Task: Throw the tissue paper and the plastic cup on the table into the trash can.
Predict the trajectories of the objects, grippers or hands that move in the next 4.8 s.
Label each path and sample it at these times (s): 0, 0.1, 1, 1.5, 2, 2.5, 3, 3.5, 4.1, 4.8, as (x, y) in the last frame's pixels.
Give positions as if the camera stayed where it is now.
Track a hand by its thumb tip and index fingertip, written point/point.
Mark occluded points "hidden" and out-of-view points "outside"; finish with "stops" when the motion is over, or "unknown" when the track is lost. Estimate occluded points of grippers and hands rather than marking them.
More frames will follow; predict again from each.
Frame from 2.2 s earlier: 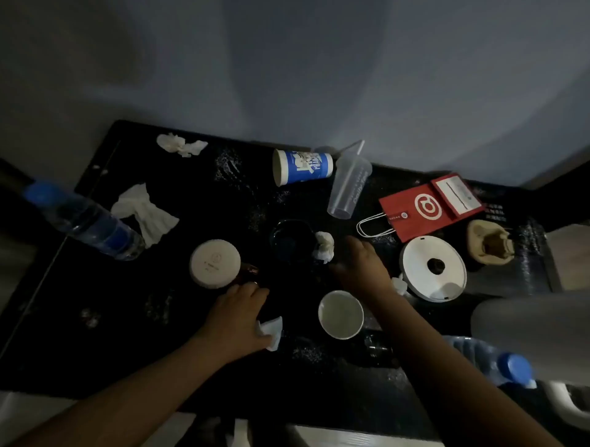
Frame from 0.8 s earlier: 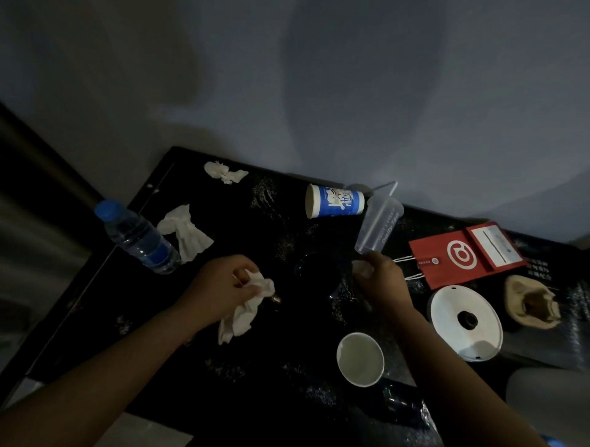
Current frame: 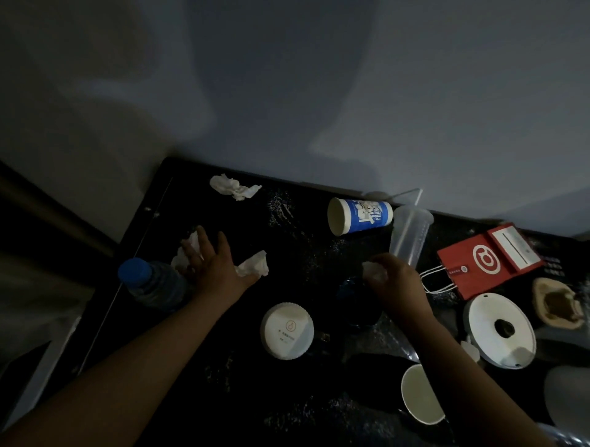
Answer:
long crumpled white tissue: (253, 265) (253, 266) (257, 246) (255, 236) (289, 242) (307, 250) (345, 261) (348, 278) (461, 428) hidden
small crumpled white tissue: (234, 188) (234, 188) (234, 188) (230, 181) (273, 204) (291, 212) (324, 213) (328, 213) hidden hidden
balled-up white tissue: (373, 271) (373, 274) (385, 242) (395, 252) (420, 248) (450, 243) (488, 237) (547, 272) hidden hidden
clear plastic cup with straw: (409, 236) (409, 236) (409, 236) (409, 231) (410, 233) (411, 232) (446, 231) (482, 237) outside hidden
left hand: (261, 274)/(221, 231) (264, 272)/(221, 230) (258, 220)/(247, 191) (262, 211)/(246, 174) (285, 215)/(280, 201) (305, 224)/(297, 202) (342, 229)/(333, 204) (349, 238)/(343, 203) (488, 369)/(504, 314) unknown
right hand: (365, 272)/(369, 258) (365, 276)/(369, 262) (379, 246)/(381, 232) (393, 242)/(409, 221) (387, 247)/(418, 217) (401, 244)/(428, 219) (451, 244)/(489, 214) (497, 274)/(561, 231) unknown

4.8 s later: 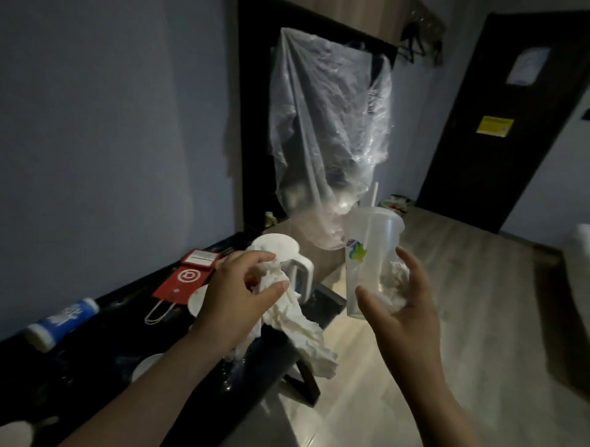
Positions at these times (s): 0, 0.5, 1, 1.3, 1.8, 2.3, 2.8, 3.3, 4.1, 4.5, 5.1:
long crumpled white tissue: (288, 318) (428, 318) (439, 253) (446, 227) (472, 198) (461, 180) (446, 166) (444, 157) (427, 152) (420, 153) (412, 163)
balled-up white tissue: (395, 284) (518, 314) (506, 259) (503, 235) (515, 202) (494, 186) (476, 171) (470, 160) (446, 157) (435, 162) (423, 171)
clear plastic cup with straw: (371, 262) (513, 285) (497, 230) (494, 207) (512, 179) (491, 168) (472, 154) (467, 146) (442, 146) (431, 150) (421, 161)
left hand: (286, 282)/(279, 256) (418, 287)/(414, 270) (435, 238)/(430, 223) (445, 214)/(440, 203) (467, 189)/(463, 180) (457, 174)/(454, 168) (444, 160)/(440, 156) (441, 152)/(437, 149) (424, 149)/(422, 147) (417, 152)/(415, 150) (410, 162)/(409, 162)
right hand: (359, 292)/(395, 249) (500, 313)/(541, 276) (491, 247)/(517, 224) (488, 222)/(510, 202) (509, 190)/(523, 175) (489, 176)/(498, 164) (470, 161)/(478, 151) (465, 152)/(471, 144) (442, 150)/(445, 145) (433, 154)/(434, 152) (423, 163)/(422, 162)

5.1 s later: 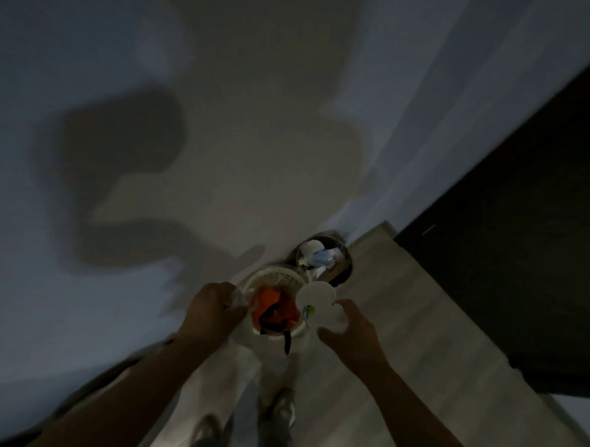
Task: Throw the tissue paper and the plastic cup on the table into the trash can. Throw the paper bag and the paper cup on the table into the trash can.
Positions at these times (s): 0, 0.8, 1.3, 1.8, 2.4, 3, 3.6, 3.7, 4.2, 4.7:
long crumpled white tissue: (246, 330) (265, 310) (274, 307) (269, 302) (269, 302) (269, 302) hidden hidden hidden hidden
balled-up white tissue: (337, 315) (300, 309) (293, 308) (295, 298) (295, 298) (295, 298) hidden hidden hidden hidden
clear plastic cup with straw: (317, 306) (291, 298) (286, 300) (286, 291) (286, 291) hidden hidden hidden hidden hidden
left hand: (246, 308)/(239, 308) (263, 305)/(257, 293) (272, 297)/(267, 286) (269, 289)/(263, 284) (273, 286)/(269, 275) outside unknown
right hand: (318, 328)/(332, 300) (289, 307)/(299, 294) (284, 307)/(288, 302) (291, 295)/(293, 293) (306, 281)/(301, 275) (99, 428)/(68, 385) unknown

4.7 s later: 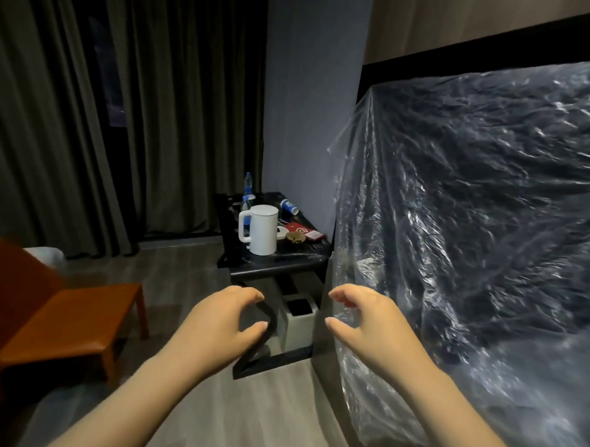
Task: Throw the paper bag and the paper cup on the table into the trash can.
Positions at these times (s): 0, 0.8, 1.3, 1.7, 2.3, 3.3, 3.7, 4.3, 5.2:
brown pulp cup holder: (296, 237) (296, 237) (296, 237) (296, 237) (296, 237) (296, 237) (296, 237) (295, 237) (310, 242)
left hand: (271, 317)/(272, 286) (206, 216)/(211, 204) (218, 184)/(221, 177) (214, 175)/(217, 169) (214, 168)/(218, 165) (262, 175)/(267, 174) (268, 181)/(273, 180) (278, 193)/(283, 194) (282, 204)/(286, 203)
right hand: (327, 318)/(325, 294) (239, 219)/(242, 207) (246, 190)/(249, 182) (237, 177)/(240, 172) (235, 172)/(238, 168) (271, 177)/(277, 176) (277, 188)/(284, 188) (289, 217)/(300, 221) (300, 225)/(317, 225)

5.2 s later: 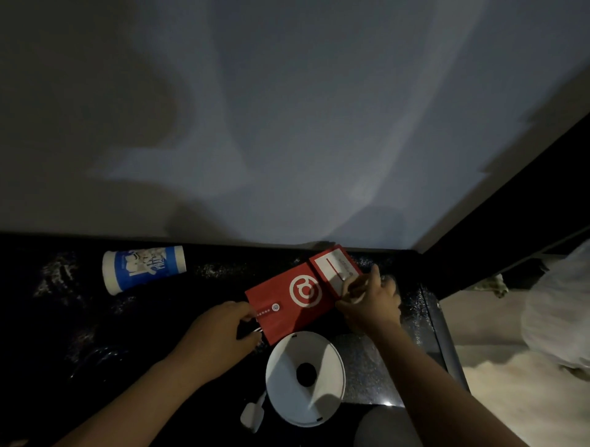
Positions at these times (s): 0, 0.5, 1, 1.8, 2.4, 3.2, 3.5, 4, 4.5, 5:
blue and white paper cup: (144, 267) (144, 267) (144, 267) (144, 267) (144, 267) (144, 267) (144, 267) (153, 263) (165, 274) (154, 265)
red paper bag: (303, 293) (303, 293) (303, 293) (296, 293) (295, 294) (284, 281) (267, 271) (234, 245) (233, 251) (221, 265)
brown pulp cup holder: (361, 295) (340, 271) (343, 271) (328, 268) (324, 273) (308, 257) (286, 241) (252, 233) (256, 243) (255, 246)
left hand: (264, 332)/(268, 314) (259, 324)/(261, 309) (258, 319)/(260, 307) (257, 314)/(260, 297) (251, 318)/(253, 305) (228, 309)/(229, 295) (195, 300)/(195, 281) (148, 278)/(136, 245) (162, 290)/(147, 265) (151, 274)/(127, 254)
right hand: (337, 301)/(378, 264) (317, 282)/(355, 236) (326, 289)/(350, 239) (305, 286)/(334, 236) (328, 267)/(358, 285) (321, 254)/(334, 250) (304, 231)/(311, 221) (256, 213)/(262, 210) (254, 219)/(259, 213) (249, 220)/(254, 209)

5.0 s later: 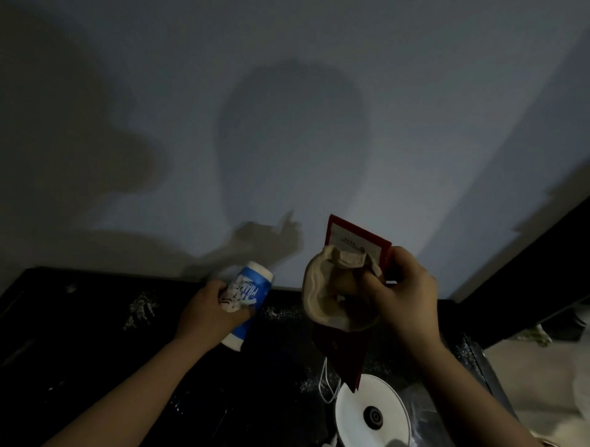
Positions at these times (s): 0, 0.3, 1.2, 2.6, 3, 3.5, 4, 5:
blue and white paper cup: (243, 304) (252, 287) hidden hidden hidden outside outside outside
red paper bag: (348, 300) (371, 336) hidden hidden hidden hidden outside outside
brown pulp cup holder: (342, 288) (360, 288) hidden hidden hidden hidden outside outside
left hand: (254, 310)/(232, 293) (259, 294)/(239, 273) unknown
right hand: (362, 267)/(368, 259) (391, 262)/(398, 251) unknown

